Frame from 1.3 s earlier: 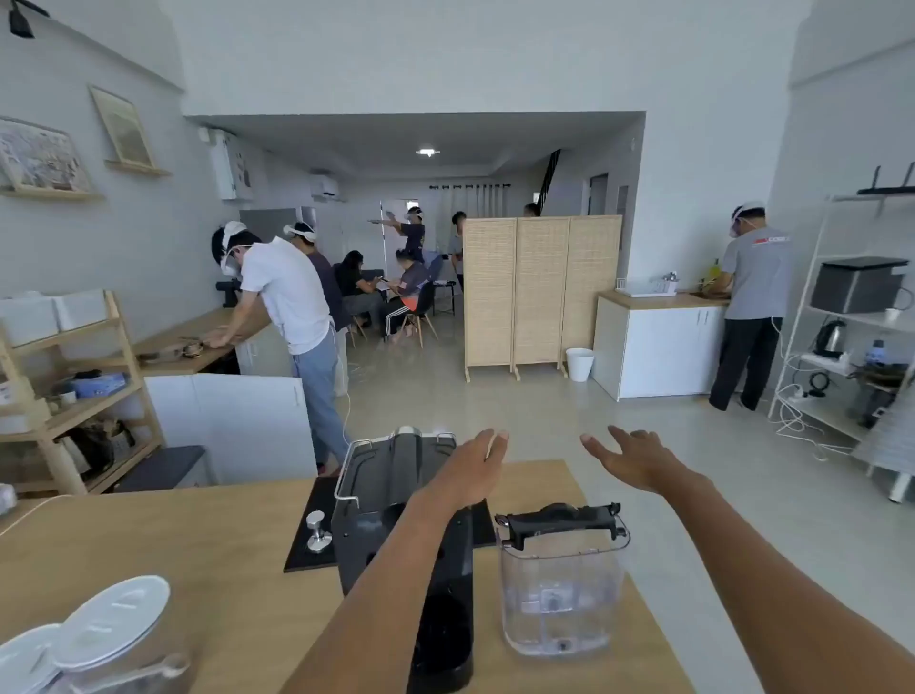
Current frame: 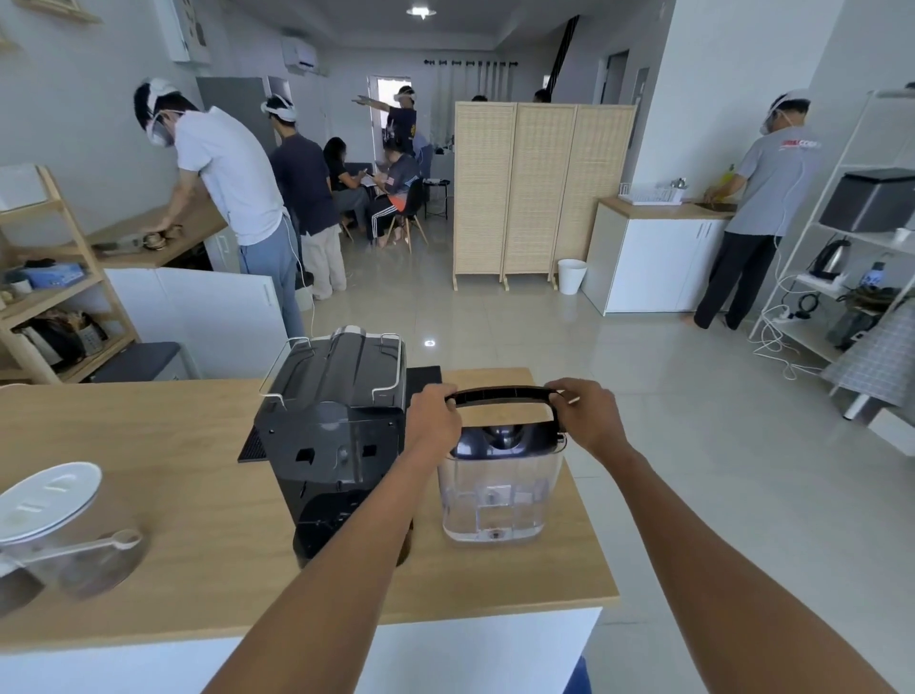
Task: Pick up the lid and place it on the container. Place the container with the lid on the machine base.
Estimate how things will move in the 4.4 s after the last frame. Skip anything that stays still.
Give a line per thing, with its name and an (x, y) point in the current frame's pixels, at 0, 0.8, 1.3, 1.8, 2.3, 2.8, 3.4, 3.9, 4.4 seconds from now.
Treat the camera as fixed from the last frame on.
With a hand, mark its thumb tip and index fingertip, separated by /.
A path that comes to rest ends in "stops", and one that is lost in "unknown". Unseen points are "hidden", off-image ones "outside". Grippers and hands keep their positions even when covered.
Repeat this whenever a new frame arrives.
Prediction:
black water tank lid: (502, 415) (497, 439) (498, 440) (497, 437) (502, 436) (502, 435) (500, 434) (499, 430) (498, 417)
left hand: (443, 400)/(452, 390) (464, 445)/(456, 430) (463, 451)/(460, 440) (467, 445)/(447, 427) (476, 438)/(465, 411) (478, 443)/(456, 411) (475, 470)/(426, 424) (471, 472)/(436, 412) (465, 462)/(425, 400)
right hand: (556, 397)/(546, 392) (560, 443)/(558, 431) (550, 449)/(550, 436) (535, 439)/(550, 412) (529, 437)/(539, 406) (531, 439)/(543, 407) (523, 477)/(564, 419) (518, 484)/(552, 415) (518, 472)/(556, 397)

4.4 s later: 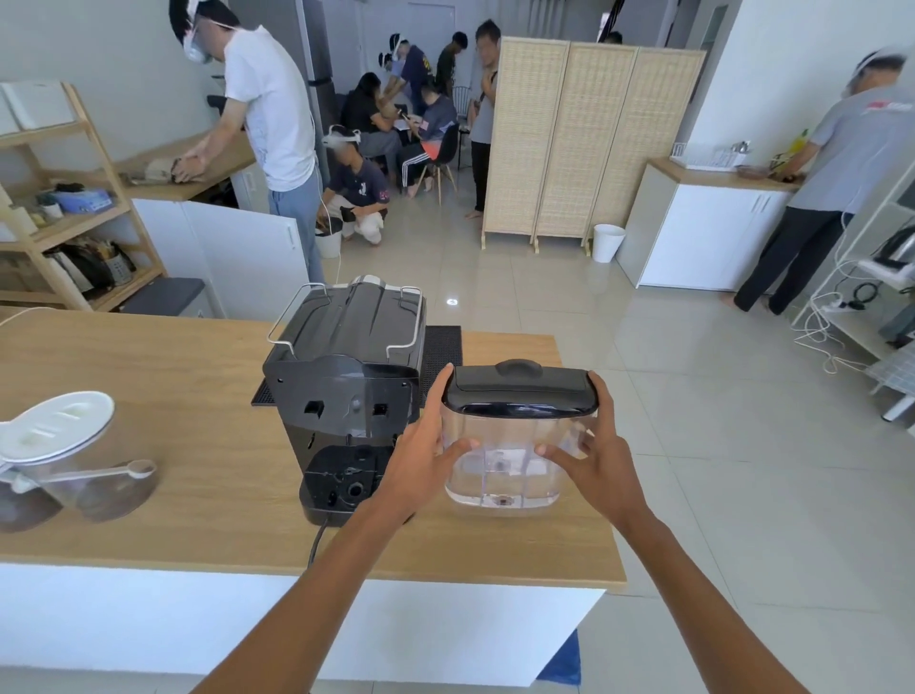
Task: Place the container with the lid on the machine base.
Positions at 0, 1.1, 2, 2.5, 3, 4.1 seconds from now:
clear plastic water tank: (510, 456) (323, 452) (325, 446) (325, 447) (324, 452) (345, 458)
black water tank lid: (520, 389) (359, 378) (359, 391) stops
left hand: (480, 433)/(442, 363) (288, 426)/(246, 346) (288, 423)/(255, 358) (288, 426)/(254, 360) (288, 430)/(251, 367) (273, 489)/(268, 450)
right hand: (536, 448)/(586, 373) (358, 437)/(424, 356) (360, 435)/(419, 371) (362, 438)/(420, 377) (356, 437)/(422, 380) (385, 476)/(432, 436)

